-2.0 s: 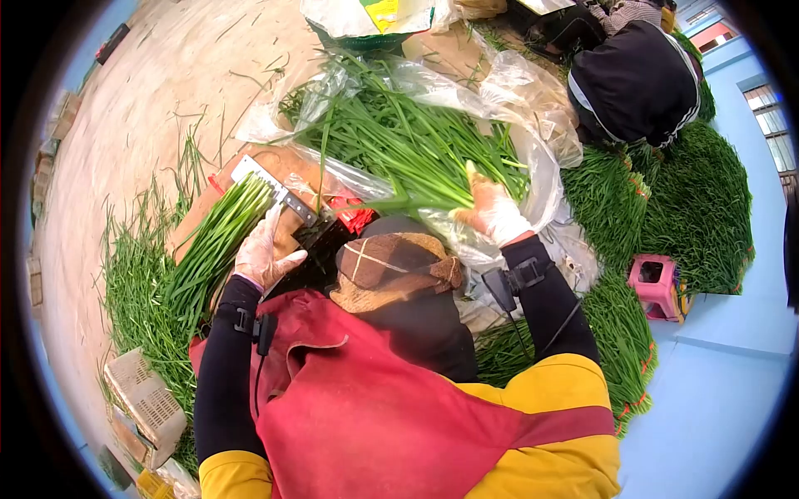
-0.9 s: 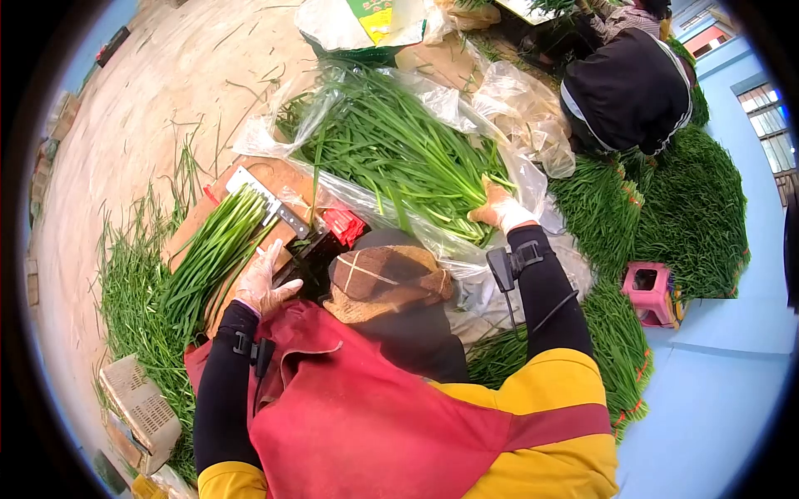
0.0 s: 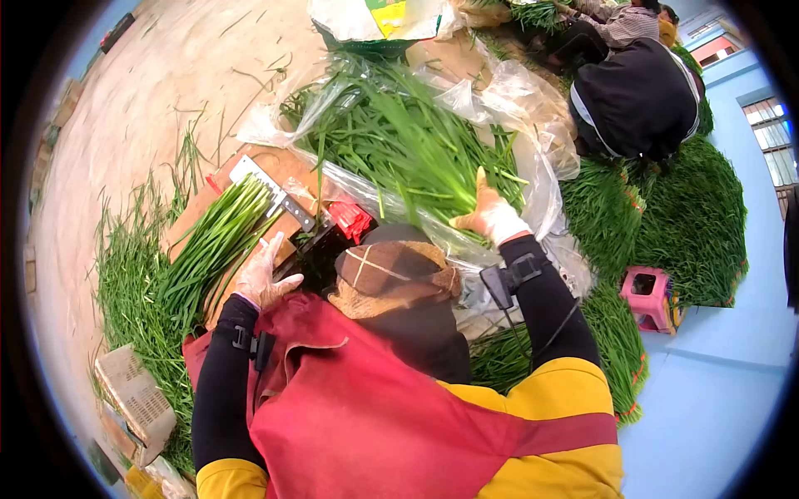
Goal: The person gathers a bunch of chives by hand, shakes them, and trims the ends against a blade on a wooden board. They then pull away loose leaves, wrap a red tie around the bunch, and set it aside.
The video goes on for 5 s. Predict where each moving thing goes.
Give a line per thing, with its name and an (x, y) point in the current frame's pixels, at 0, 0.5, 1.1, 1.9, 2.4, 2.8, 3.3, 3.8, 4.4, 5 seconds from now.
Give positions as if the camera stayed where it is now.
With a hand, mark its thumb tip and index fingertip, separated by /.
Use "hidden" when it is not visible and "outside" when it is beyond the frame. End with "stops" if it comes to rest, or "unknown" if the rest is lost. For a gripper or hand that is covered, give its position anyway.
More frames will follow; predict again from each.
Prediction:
bunch of green chives: (427, 156) (422, 130) (419, 141) (422, 111) (424, 123) (432, 132) (511, 34) outside (98, 316) (252, 407)
left hand: (298, 277)/(278, 230) (286, 288)/(266, 244) (286, 290)/(265, 245) (287, 288)/(267, 238) (452, 249)/(470, 183) (458, 243)/(467, 208) (458, 249)/(460, 216) (437, 223)/(409, 215) unknown
right hand: (458, 220)/(488, 166) (487, 188)/(495, 153) (478, 195)/(490, 168) (503, 161)/(519, 134) (495, 173)/(501, 141) (497, 191)/(495, 156) (626, 115)/(611, 55) (682, 51)/(666, 1) (295, 236)/(81, 115) (291, 359)/(197, 290)

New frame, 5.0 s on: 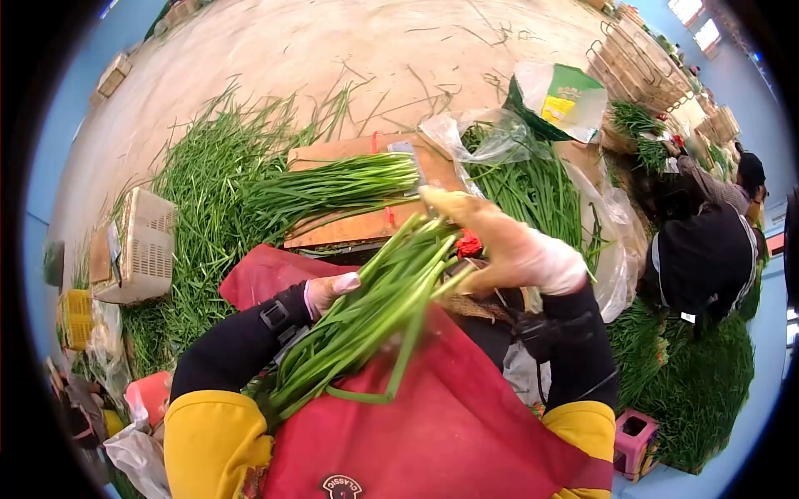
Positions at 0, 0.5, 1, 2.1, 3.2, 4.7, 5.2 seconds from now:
bunch of green chives: (362, 306) (374, 293) (366, 294) (425, 250) (329, 232) (286, 206) (271, 221)
left hand: (352, 273)/(400, 290) (359, 252)/(390, 264) (355, 247)/(392, 261) (385, 327)/(414, 274) (198, 219)/(210, 196) (153, 128)/(166, 100) (139, 174)/(156, 144)
right hand: (459, 278)/(434, 188) (481, 178)/(447, 169) (511, 229)/(478, 222) (509, 174)/(504, 154) (445, 265)/(436, 263) (369, 259)/(362, 239) (342, 241)/(326, 228)

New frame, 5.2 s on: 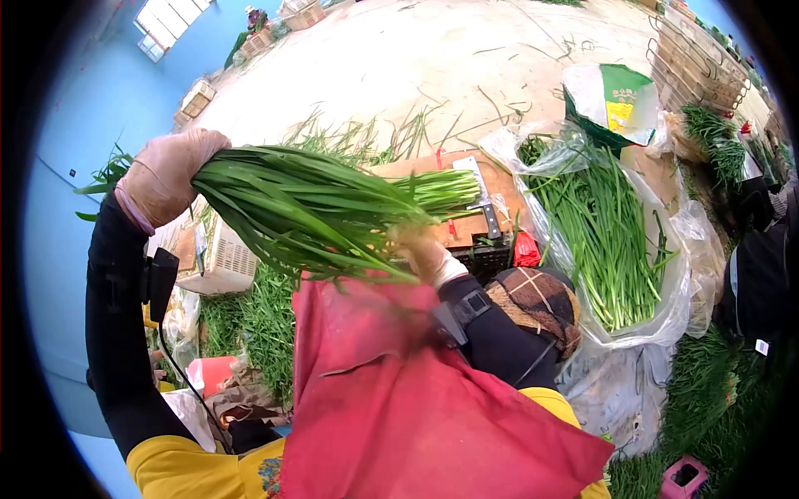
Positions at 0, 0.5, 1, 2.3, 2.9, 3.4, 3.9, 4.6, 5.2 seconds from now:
bunch of green chives: (306, 210) (323, 237) (322, 291) (326, 297) (322, 300) (325, 300) (323, 298) (329, 298) (331, 293)
left hand: (210, 171)/(222, 152) (227, 215)/(235, 197) (261, 311)/(260, 297) (270, 323)/(269, 302) (263, 321)/(264, 301) (269, 326)/(267, 306) (269, 327)/(265, 308) (272, 333)/(270, 315) (283, 345)/(282, 325)
right hand: (383, 239)/(374, 229) (417, 244)/(404, 222) (470, 260)/(462, 260) (368, 262)/(377, 257) (363, 265)/(366, 259) (452, 270)/(455, 255) (367, 272)/(363, 268) (469, 298)/(471, 287) (465, 278)/(470, 277)

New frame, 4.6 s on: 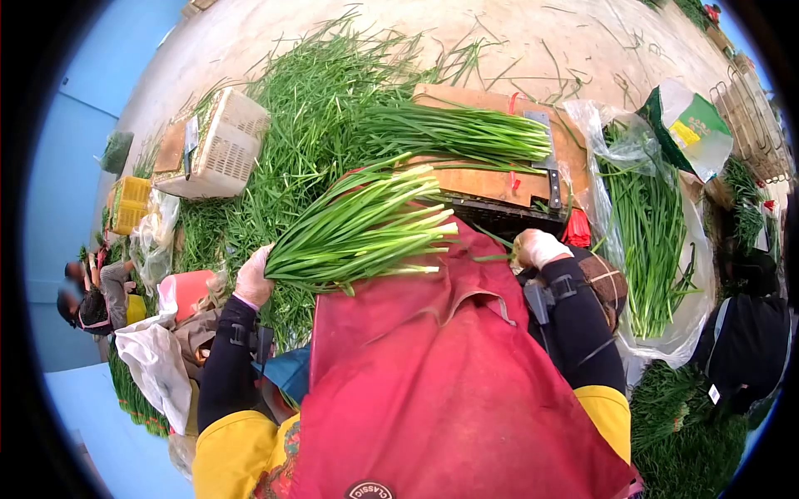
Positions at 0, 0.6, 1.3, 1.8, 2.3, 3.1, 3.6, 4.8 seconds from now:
bunch of green chives: (356, 231) (358, 224) (355, 223) (354, 232) (354, 235) (349, 235) (343, 246) (353, 250)
left hand: (277, 266)/(277, 243) (288, 282)/(289, 256) (286, 278)/(287, 250) (279, 257)/(278, 234) (277, 252)/(279, 228) (260, 246)/(271, 215) (257, 238)/(272, 210) (262, 254)/(277, 227)
right hand: (518, 265)/(518, 252) (520, 243)/(522, 242) (499, 228)/(492, 202) (414, 211)/(402, 203) (508, 237)/(506, 218) (539, 221)/(542, 218) (406, 223)/(407, 225) (454, 208)/(441, 209)

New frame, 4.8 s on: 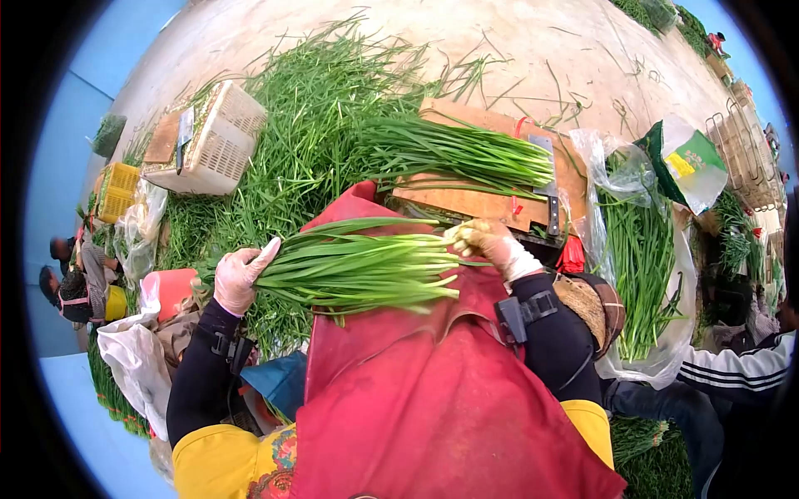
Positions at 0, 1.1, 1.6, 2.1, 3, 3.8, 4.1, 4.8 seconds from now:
bunch of green chives: (356, 268) (363, 259) (360, 259) (363, 257) (358, 246) stops
left hand: (260, 266)/(278, 240) (275, 277)/(285, 246) (274, 276)/(282, 243) (279, 279)/(283, 246) (307, 322)/(298, 268) (306, 314)/(302, 267) (304, 318)/(300, 269) (309, 320)/(302, 273)
right hand: (461, 232)/(446, 232) (476, 220)/(466, 219) (484, 243)/(484, 250) (443, 237)/(434, 241) (438, 252)/(429, 252) (444, 249)/(434, 243) (466, 236)/(460, 236) (440, 253)/(439, 272)

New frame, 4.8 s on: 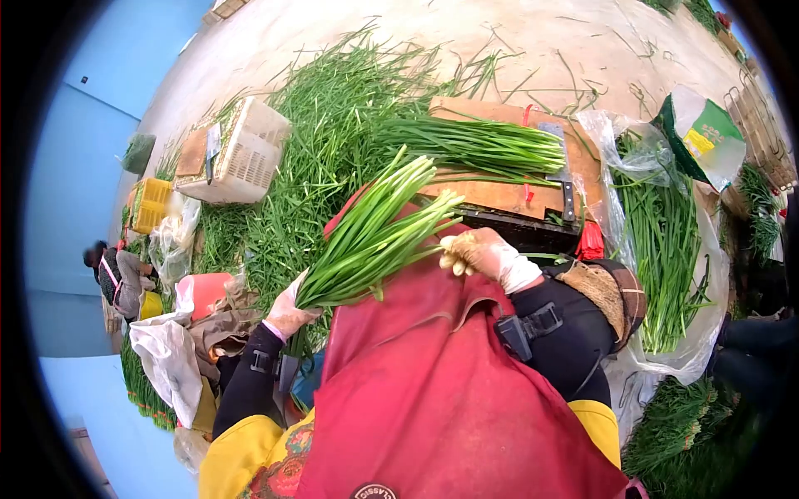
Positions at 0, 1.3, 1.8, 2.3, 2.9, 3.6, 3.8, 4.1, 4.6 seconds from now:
bunch of green chives: (372, 237) (368, 241) (369, 241) (373, 241) (379, 242) (406, 254) (410, 261) (399, 252) (384, 262)
left hand: (323, 307)/(318, 264) (319, 304)/(310, 259) (318, 305)/(311, 260) (318, 304)/(310, 259) (329, 317)/(315, 260) (334, 354)/(354, 312) (334, 378)/(354, 339) (315, 369)/(334, 353) (334, 225)/(340, 201)
right hand: (442, 238)/(445, 258) (391, 253)/(408, 224) (406, 240)/(409, 228) (500, 253)/(505, 246) (450, 229)/(451, 237) (498, 191)/(452, 181) (493, 187)/(453, 181) (466, 170)/(435, 163) (466, 169)/(433, 155)

